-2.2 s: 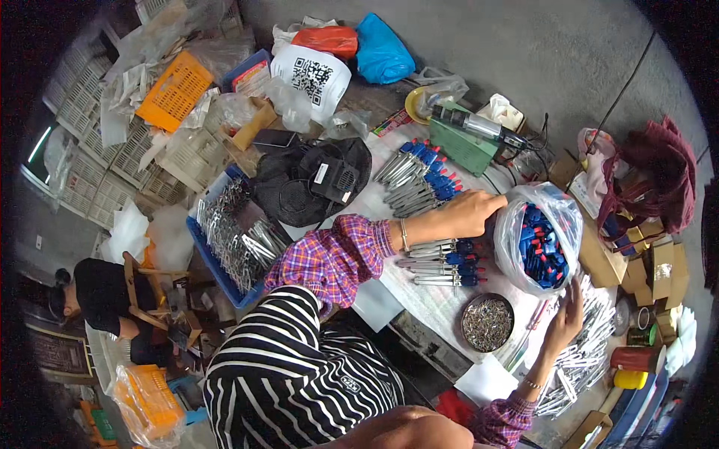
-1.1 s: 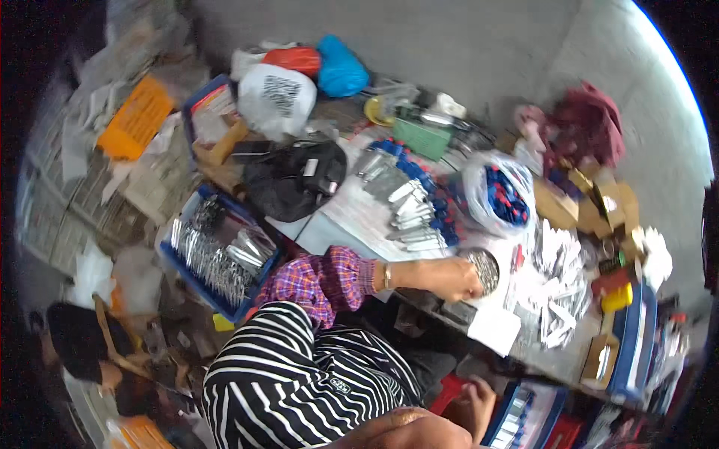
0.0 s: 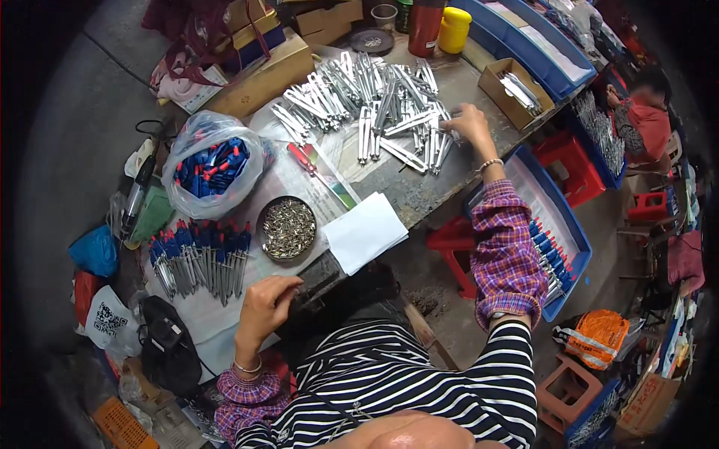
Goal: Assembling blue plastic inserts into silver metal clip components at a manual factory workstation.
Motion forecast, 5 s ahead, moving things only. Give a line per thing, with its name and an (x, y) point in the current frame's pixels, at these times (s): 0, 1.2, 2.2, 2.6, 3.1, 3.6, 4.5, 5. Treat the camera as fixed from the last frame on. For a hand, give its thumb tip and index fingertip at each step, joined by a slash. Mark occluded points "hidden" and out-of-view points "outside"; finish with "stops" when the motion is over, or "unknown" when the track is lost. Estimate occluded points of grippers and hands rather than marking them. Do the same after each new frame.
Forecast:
silver metal clip with cross pin: (402, 155) (402, 155) (402, 155) (408, 171) (405, 163) (400, 221) (417, 242) (422, 245)
left hand: (294, 291)/(297, 282) (331, 283)/(337, 273) (329, 262)/(338, 253) (391, 183)/(410, 169) (389, 169)/(404, 165) (390, 216)/(399, 205) (406, 225)/(412, 211) (412, 228)/(415, 214)
right hand: (442, 124)/(454, 116) (425, 68)/(421, 62) (457, 169)/(459, 145) (441, 166)/(448, 140) (447, 168)/(452, 145) (405, 229)/(391, 237) (414, 244)/(405, 252) (417, 249)/(404, 252)

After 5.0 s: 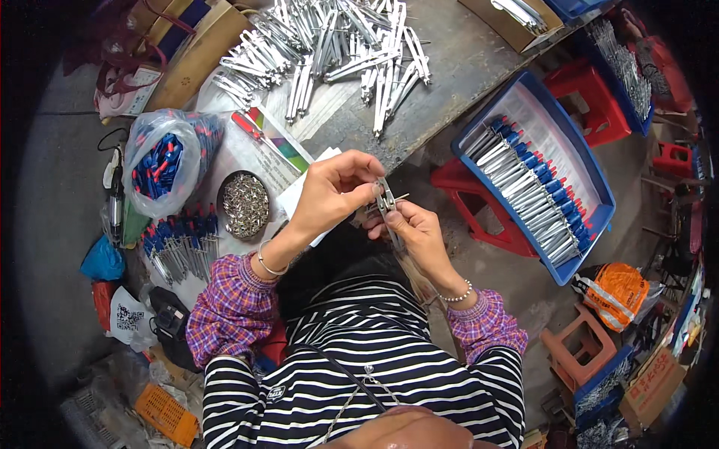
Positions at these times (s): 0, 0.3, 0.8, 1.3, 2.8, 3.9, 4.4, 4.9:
silver metal clip with cross pin: (389, 209) (387, 224) (378, 218) (374, 219) (373, 216) (370, 217) (369, 218) (372, 243)
left hand: (375, 187)/(379, 170) (379, 214)/(390, 200) (366, 201)/(367, 196) (365, 215)/(363, 204) (364, 210)/(367, 200) (368, 215)/(361, 216) (364, 193)/(366, 194) (365, 217)/(366, 219)
right hand: (388, 211)/(374, 214) (401, 230)/(384, 242) (378, 230)/(366, 218) (372, 232)/(363, 216) (371, 233)/(363, 228) (368, 235)/(358, 228) (369, 236)/(360, 230) (386, 248)/(361, 260)

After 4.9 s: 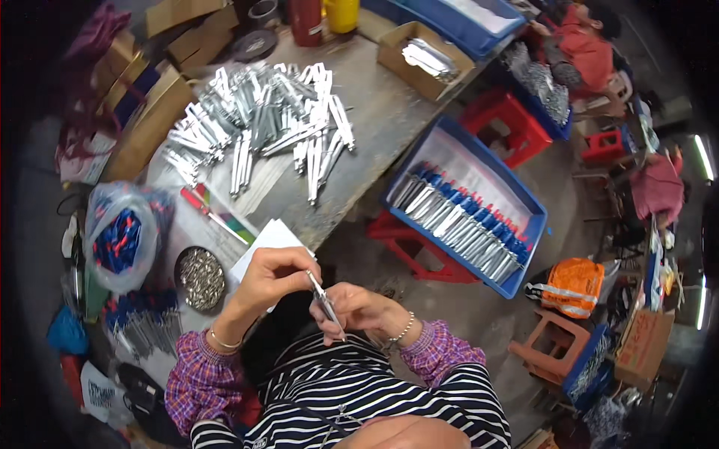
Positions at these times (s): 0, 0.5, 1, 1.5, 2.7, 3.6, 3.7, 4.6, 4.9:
silver metal clip with cross pin: (324, 301) (342, 266) (339, 267) (347, 256) (339, 250) (350, 260) (348, 266) (302, 304) (306, 312)
red-handled screwdriver: (210, 214) (210, 214) (210, 214) (215, 215) (304, 225) (213, 214) (216, 200) stops
left hand: (314, 279)/(315, 280) (313, 215)/(326, 201) (315, 203)/(325, 190) (202, 215)/(212, 204) (309, 234)/(318, 226) (201, 242)/(205, 227) (176, 247)/(174, 235) (115, 239)/(113, 229) (104, 266)/(102, 257)
right hand: (337, 303)/(317, 318) (340, 271)/(332, 274) (341, 271)/(334, 276) (351, 263)/(351, 273) (353, 259)/(347, 248) (354, 266)/(357, 274) (352, 272)/(356, 280) (309, 311)/(311, 316) (311, 319)/(311, 327)

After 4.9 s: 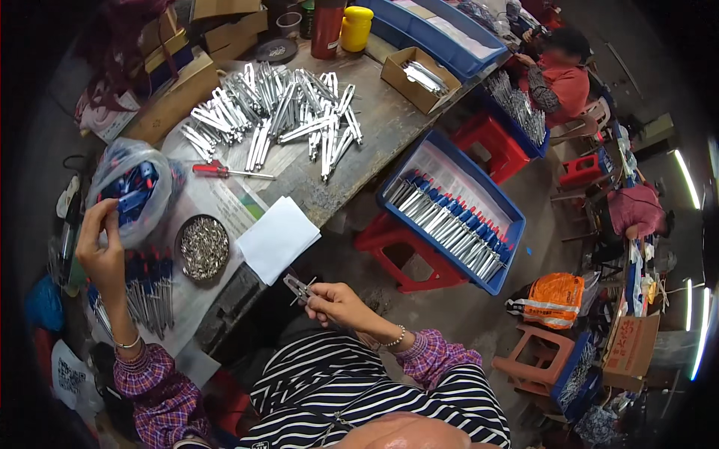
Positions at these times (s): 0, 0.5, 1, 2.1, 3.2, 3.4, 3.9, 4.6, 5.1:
silver metal clip with cross pin: (303, 293) (305, 306) (298, 312) (312, 303) (314, 311) (317, 318) (314, 328) stops
blue plastic insert with red tip: (127, 203) (281, 311) (280, 311) (271, 294) (288, 294) (292, 304) (292, 314) (287, 313) (294, 318)
left hand: (109, 213)/(110, 202) (260, 306)/(267, 297) (269, 302)/(271, 293) (259, 285)/(268, 280) (282, 284)/(290, 276) (287, 308)/(293, 292) (287, 328)/(288, 307) (286, 325)/(283, 304) (293, 329)/(292, 309)
right hand: (308, 300)/(307, 309) (308, 315)/(298, 319) (302, 321)/(294, 325) (314, 310)/(308, 315) (317, 317)/(311, 322) (319, 323)/(316, 330) (315, 331)/(314, 340) (309, 329)/(309, 338) (312, 328)/(310, 335)

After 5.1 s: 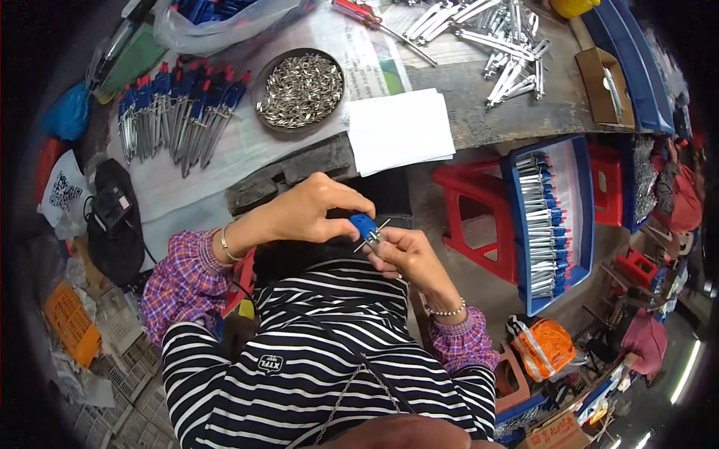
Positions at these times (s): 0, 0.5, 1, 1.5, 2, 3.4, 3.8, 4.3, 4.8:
blue plastic insert with red tip: (363, 224) (357, 221) (356, 222) (357, 223) (355, 223) (361, 216) (361, 214) (365, 201) (361, 200)
left hand: (356, 237)/(369, 215) (351, 233)/(363, 210) (351, 234)/(360, 213) (353, 236)/(360, 213) (352, 236)/(360, 214) (293, 107)/(296, 89) (291, 99)/(291, 90) (291, 122)/(293, 116) (349, 206)/(345, 199)
right hand: (375, 245)/(366, 250) (374, 242)/(362, 247) (373, 244)/(361, 249) (374, 245)/(364, 250) (372, 247)/(362, 253) (371, 241)/(364, 248) (371, 240)/(363, 244) (370, 231)/(360, 233) (370, 231)/(365, 238)

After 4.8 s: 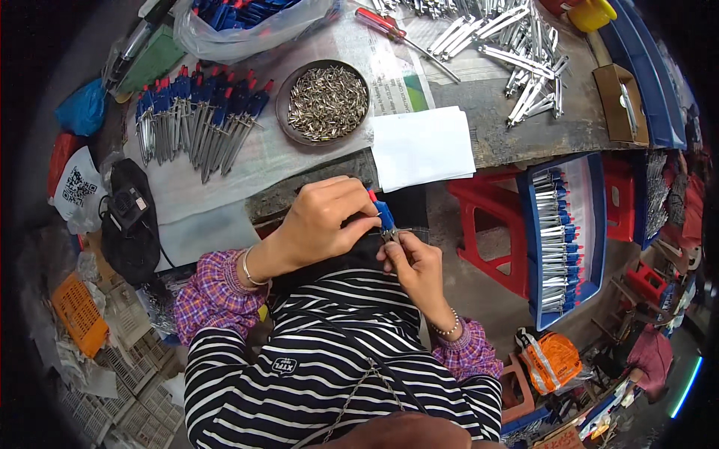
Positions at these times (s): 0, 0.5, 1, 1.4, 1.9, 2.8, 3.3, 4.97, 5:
silver metal clip with cross pin: (392, 239) (391, 239) (388, 251) (385, 252) (387, 246) (391, 243) (381, 236) (381, 249) (381, 250)
blue plastic insert with red tip: (383, 213) (379, 215) (370, 229) (368, 228) (376, 222) (385, 215) (375, 208) (368, 222) (368, 223)
left hand: (372, 220)/(368, 213) (369, 221)/(365, 214) (367, 243)/(377, 218) (367, 240)/(374, 222) (330, 114)/(330, 98) (351, 164)/(357, 157) (363, 216)/(365, 208) (363, 234)/(371, 208) (363, 234)/(371, 209)
right hand: (389, 244)/(384, 250) (391, 246)/(387, 237) (385, 257)/(381, 248) (384, 257)/(380, 251) (386, 251)/(380, 259) (388, 248)/(381, 247) (379, 245)/(371, 245) (379, 255)/(374, 262) (379, 255)/(373, 263)

